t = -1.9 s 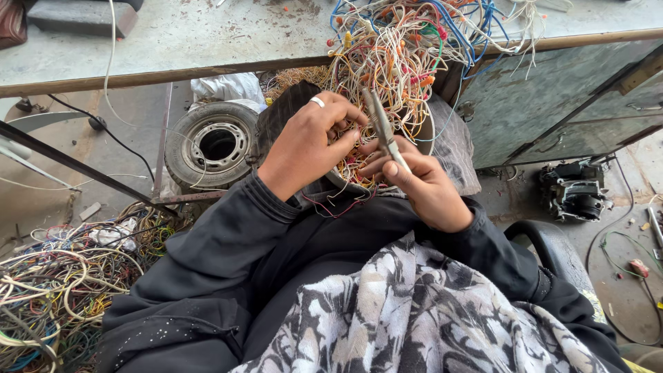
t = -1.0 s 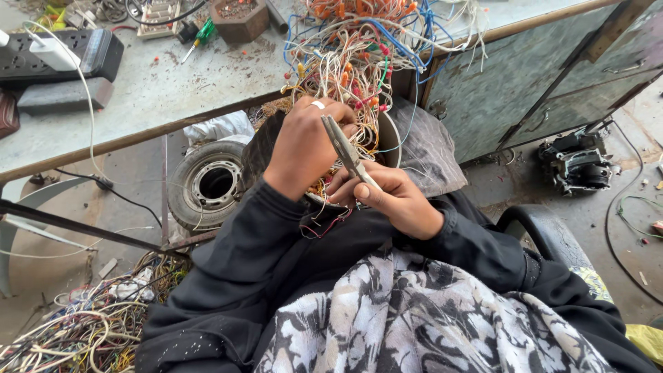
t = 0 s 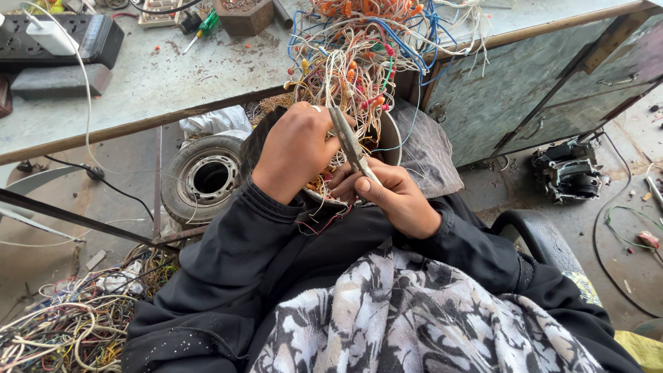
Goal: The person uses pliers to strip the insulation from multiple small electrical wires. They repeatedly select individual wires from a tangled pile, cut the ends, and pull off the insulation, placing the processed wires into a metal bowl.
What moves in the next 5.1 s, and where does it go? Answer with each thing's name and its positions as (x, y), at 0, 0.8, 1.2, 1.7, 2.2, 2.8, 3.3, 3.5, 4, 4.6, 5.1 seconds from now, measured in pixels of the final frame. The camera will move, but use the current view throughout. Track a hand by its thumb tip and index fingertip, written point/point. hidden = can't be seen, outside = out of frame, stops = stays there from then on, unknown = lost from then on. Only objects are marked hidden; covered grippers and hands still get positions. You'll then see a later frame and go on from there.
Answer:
metal needle-nose pliers: (356, 157) (331, 186) (333, 182) (342, 158) (351, 148) (341, 151) (342, 154) (343, 151) (346, 149) (349, 146) (346, 154)
thin wire with small orange connector: hidden (339, 137) (348, 107) (328, 83) (327, 91) (314, 112) (322, 133) (326, 141) (333, 149) hidden hidden
left hand: (342, 133)/(347, 122) (338, 145)/(331, 136) (350, 116)/(349, 100) (327, 86)/(326, 73) (328, 95)/(327, 85) (314, 119)/(311, 107) (319, 144)/(316, 130) (322, 148)/(322, 136) (330, 156)/(329, 141) (319, 143)/(317, 135) (316, 114)/(321, 102)
right hand: (361, 181)/(342, 194) (340, 214)/(327, 222) (341, 211)/(328, 218) (351, 182)/(329, 200) (360, 169)/(333, 185) (352, 173)/(325, 171) (351, 177)/(328, 156) (353, 175)/(328, 159) (355, 169)/(337, 184) (354, 169)/(340, 182) (363, 177)/(320, 177)

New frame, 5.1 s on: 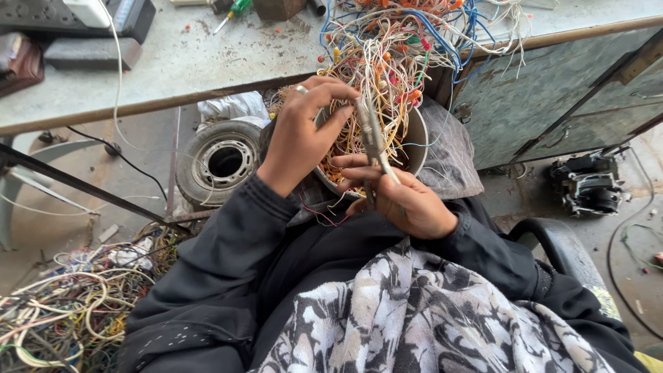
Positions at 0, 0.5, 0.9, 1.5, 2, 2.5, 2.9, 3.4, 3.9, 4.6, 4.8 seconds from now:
metal needle-nose pliers: (374, 151) (398, 143) (394, 136) (379, 145) (376, 146) (378, 141) (377, 138) (380, 141) (380, 142) (383, 149) (383, 149)
thin wire with small white connector: hidden (388, 78) (373, 67) (364, 103) (358, 127) (359, 134) (359, 137) (363, 139) (363, 141) (372, 151) (373, 150)
left hand: (347, 109)/(352, 98) (385, 90)/(389, 75) (367, 71)/(369, 64) (366, 111)/(364, 102) (359, 136)/(359, 121) (360, 141)/(362, 129) (362, 145)/(361, 130) (366, 146)/(366, 134) (363, 147)/(364, 133) (367, 158)/(372, 143) (370, 158)/(373, 143)
right hand: (389, 175)/(344, 172) (418, 171)/(354, 168) (407, 164)/(356, 156) (392, 164)/(347, 160) (379, 178)/(353, 163) (381, 169)/(356, 162) (392, 149)/(382, 172) (386, 154)/(375, 172) (389, 148)/(360, 170) (381, 164)/(370, 182) (376, 165)/(369, 169)

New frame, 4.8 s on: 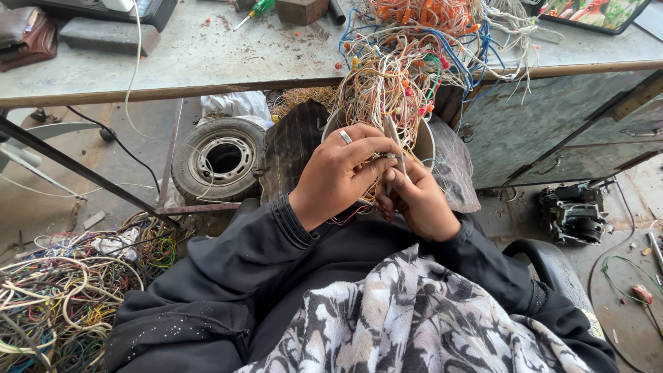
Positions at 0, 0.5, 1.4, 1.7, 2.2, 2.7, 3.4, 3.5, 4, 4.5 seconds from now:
metal needle-nose pliers: (399, 155) (390, 146) (394, 148) (396, 156) (392, 156) (391, 157) (386, 159) (377, 169) (387, 186) (396, 176)
thin wire with small white connector: (394, 155) (379, 134) (384, 148) (388, 158) (383, 150) (382, 148) hidden hidden hidden hidden
left hand: (390, 163)/(395, 148) (376, 142)/(380, 127) (383, 154)/(385, 142) (389, 166)/(384, 149) (384, 154)/(381, 144) (384, 154)/(381, 144) (361, 122)/(357, 115) (362, 133)/(365, 125) (411, 88)/(412, 83) (406, 93)/(405, 78)
right hand: (390, 171)/(382, 174) (393, 172)/(383, 153) (405, 163)/(386, 158) (395, 176)/(386, 178) (391, 178)/(386, 166) (401, 171)/(381, 161) (395, 175)/(375, 181) (388, 186)/(365, 188) (403, 202)/(385, 221) (410, 191)/(394, 209)

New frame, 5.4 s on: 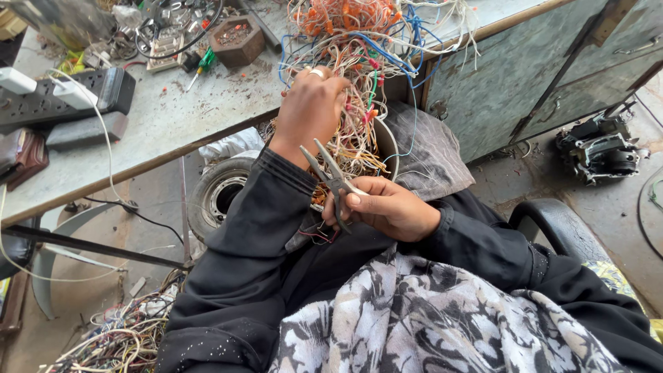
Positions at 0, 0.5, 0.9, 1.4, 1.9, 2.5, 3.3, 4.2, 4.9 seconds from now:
metal needle-nose pliers: (337, 183) (335, 181) (340, 169) (326, 168) (326, 172) (327, 165) (328, 158) (332, 162) (349, 163)
yellow wire with orange connector: hidden (342, 94) (299, 82) (294, 127) (302, 144) (306, 149) (306, 159) (311, 163) (322, 177)
left hand: (344, 95)/(348, 84) (347, 95)/(343, 88) (300, 82)/(293, 76) (294, 135)/(284, 132) (297, 151)/(297, 144) (302, 161)/(300, 151) (305, 168)/(300, 158) (310, 170)/(302, 162) (321, 183)/(315, 175)
right hand: (354, 197)/(345, 213) (353, 196)/(336, 208) (352, 185)/(328, 184) (347, 214)/(322, 186) (346, 207)/(320, 181) (347, 196)/(321, 168) (346, 177)/(332, 164) (341, 185)/(336, 190) (344, 184)/(347, 191)

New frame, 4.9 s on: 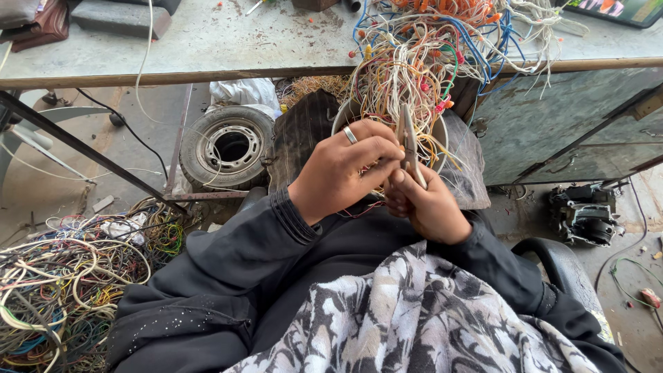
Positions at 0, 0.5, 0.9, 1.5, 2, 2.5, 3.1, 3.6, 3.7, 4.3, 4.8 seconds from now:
metal needle-nose pliers: (410, 153) (391, 154) (396, 175) (407, 155) (397, 149) (399, 151) (400, 151) (403, 145) (402, 147) (421, 132) (376, 177)
thin wire with pink connector: hidden hidden hidden (444, 77) (404, 94) (401, 141) (401, 142) (404, 146) (403, 149) hidden hidden
left hand: (396, 164)/(397, 153) (366, 129)/(367, 120) (438, 106)/(441, 92) (437, 80)/(442, 69) (400, 95)/(395, 87) (396, 144)/(399, 133) (395, 146)/(395, 135) (395, 149)/(400, 140) (395, 150)/(400, 140) (378, 134)/(376, 122) (368, 147)/(369, 145)
right hand: (398, 172)/(397, 180) (401, 168)/(382, 168) (411, 190)/(379, 193) (417, 176)/(397, 171) (404, 167)/(390, 158) (409, 166)/(388, 155) (407, 165)/(386, 157) (408, 157)/(394, 159) (408, 162)/(393, 160) (413, 144)/(424, 135) (518, 66)/(509, 81)

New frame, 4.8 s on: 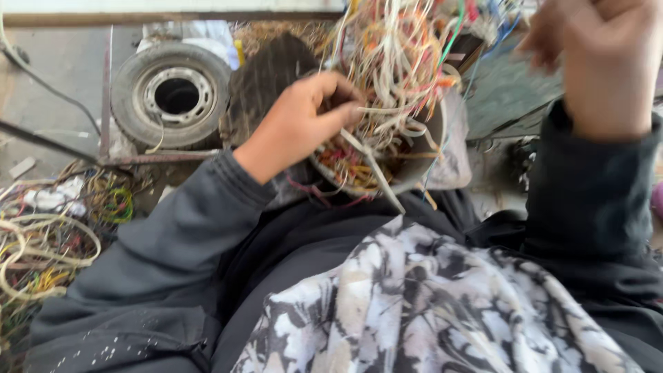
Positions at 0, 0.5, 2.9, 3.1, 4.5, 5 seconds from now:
metal needle-nose pliers: (363, 150) (354, 148) (375, 140) (372, 146) (368, 149) (367, 149)
left hand: (354, 112)/(354, 108) (343, 132)/(346, 125) (347, 144)/(374, 127) (340, 150)/(364, 134) (336, 154)/(358, 136) (335, 154)/(356, 136)
right hand: (555, 11)/(538, 31) outside outside outside unknown

